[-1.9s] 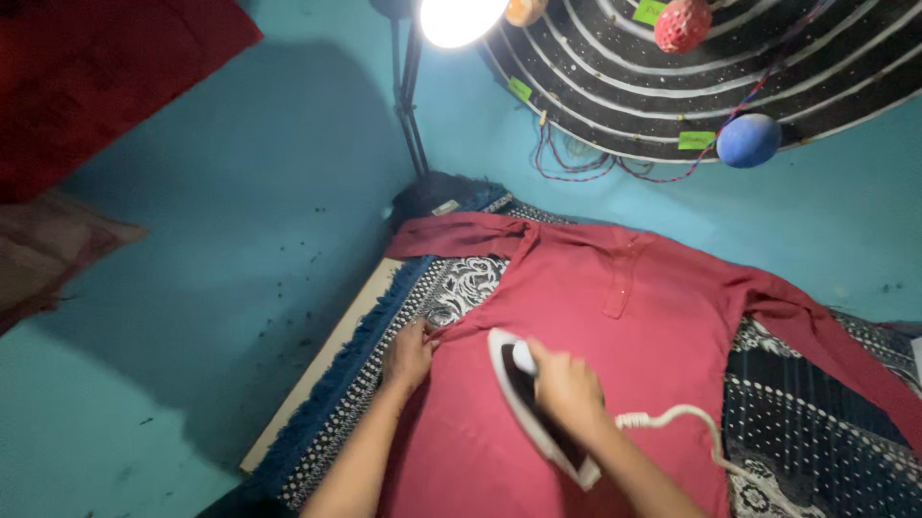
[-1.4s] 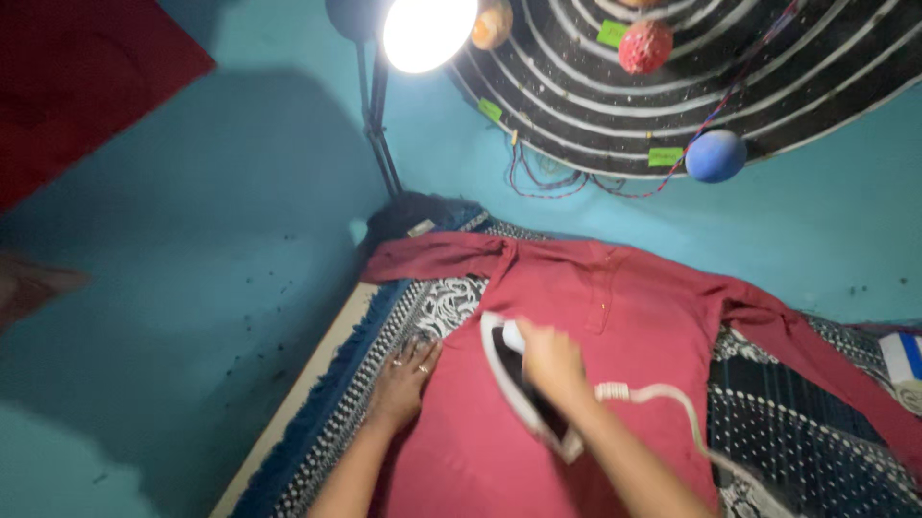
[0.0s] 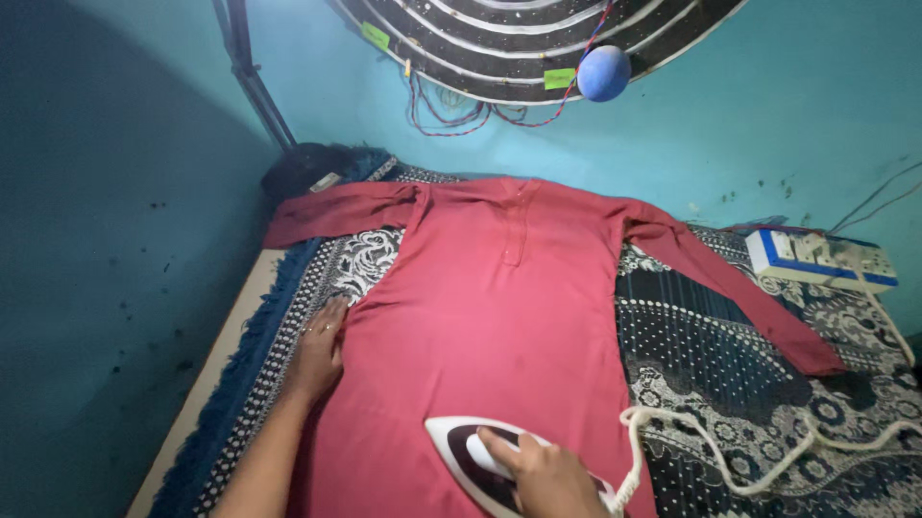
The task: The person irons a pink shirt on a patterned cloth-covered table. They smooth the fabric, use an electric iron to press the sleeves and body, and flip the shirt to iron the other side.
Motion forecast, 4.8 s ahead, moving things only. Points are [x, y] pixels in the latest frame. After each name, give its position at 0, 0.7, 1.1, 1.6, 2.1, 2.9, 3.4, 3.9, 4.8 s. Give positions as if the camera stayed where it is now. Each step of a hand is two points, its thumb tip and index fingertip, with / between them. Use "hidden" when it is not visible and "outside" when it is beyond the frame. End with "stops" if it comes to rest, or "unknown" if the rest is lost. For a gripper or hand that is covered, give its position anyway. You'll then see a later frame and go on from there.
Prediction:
white and black electric iron: [507, 472] [450, 461] [438, 347] [410, 414] [517, 464] [633, 515] outside [550, 469] [438, 495]
left hand: [336, 335]/[344, 298] [287, 428]/[300, 392] [283, 427]/[290, 394] [281, 423]/[273, 396] [434, 377]/[434, 336] [484, 376]/[488, 336] [435, 400]/[415, 357] [398, 452]/[368, 408] [277, 447]/[271, 411]
right hand: [523, 476]/[480, 429] [458, 453]/[413, 429] [430, 315]/[409, 290] [412, 380]/[394, 365] [532, 440]/[525, 394] [646, 510]/[611, 454] outside/[636, 514] [524, 448]/[515, 403] [418, 493]/[400, 452]

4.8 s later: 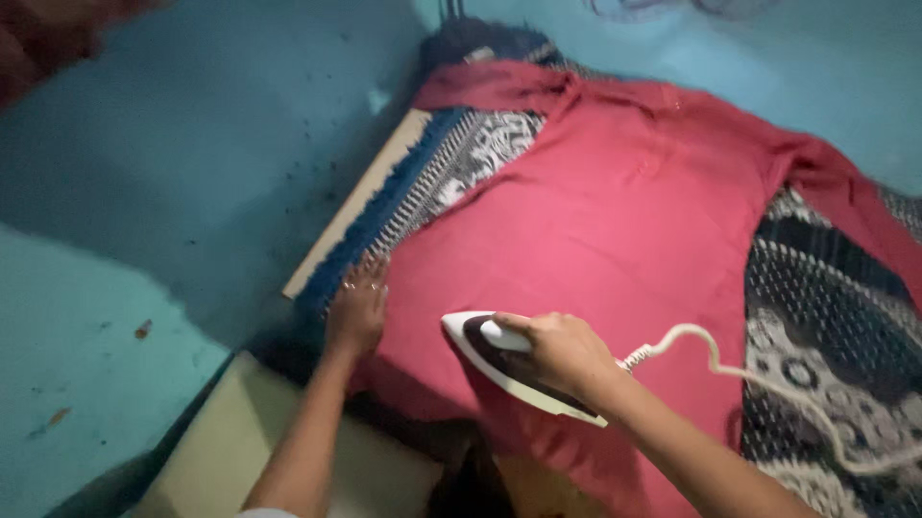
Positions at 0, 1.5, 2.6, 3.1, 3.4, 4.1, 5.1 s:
white and black electric iron: [523, 366] [600, 377] outside [904, 391] [914, 399] stops
pink long-sleeved shirt: [583, 273] [583, 273] [583, 273] [583, 273] [583, 273] [607, 248] [613, 241]
left hand: [383, 290]/[383, 259] [492, 265]/[496, 234] [595, 335]/[604, 291] [456, 238]/[427, 197] [472, 222]/[447, 201] [488, 173]/[482, 168] [546, 94]/[538, 76]
right hand: [507, 358]/[496, 320] [592, 380]/[577, 333] [907, 357]/outside [852, 398]/[886, 424] [709, 358]/[749, 390] [748, 296]/[759, 307] [787, 184]/[824, 185]

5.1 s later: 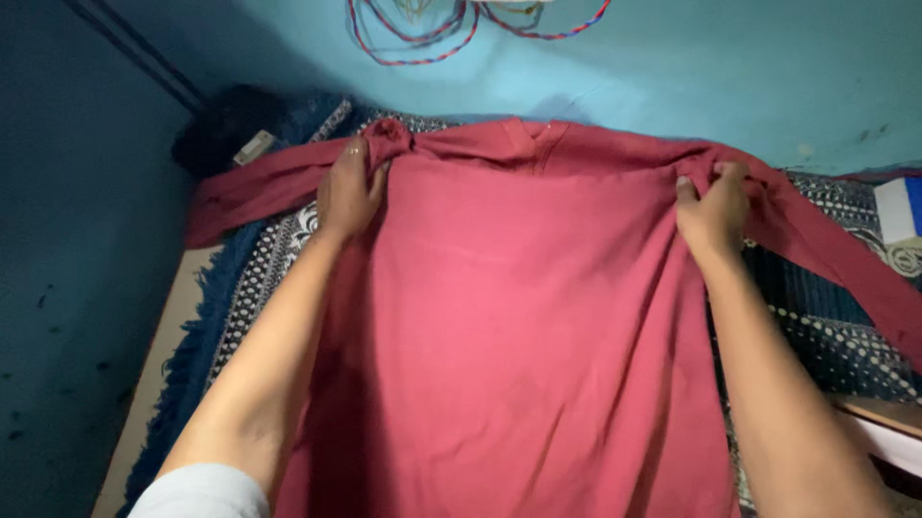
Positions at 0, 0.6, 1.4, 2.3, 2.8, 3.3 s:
pink long-sleeved shirt: [526, 317] [521, 409] [522, 363] [516, 342] [518, 339] [531, 366]
left hand: [384, 167]/[366, 148] [288, 465]/[246, 457] [261, 467]/[239, 463] [279, 470]/[263, 455] [280, 486]/[263, 492] [258, 494]/[231, 479]
right hand: [683, 177]/[719, 164] [703, 504]/[728, 467] [727, 481]/[735, 487] outside outside [840, 517]/outside

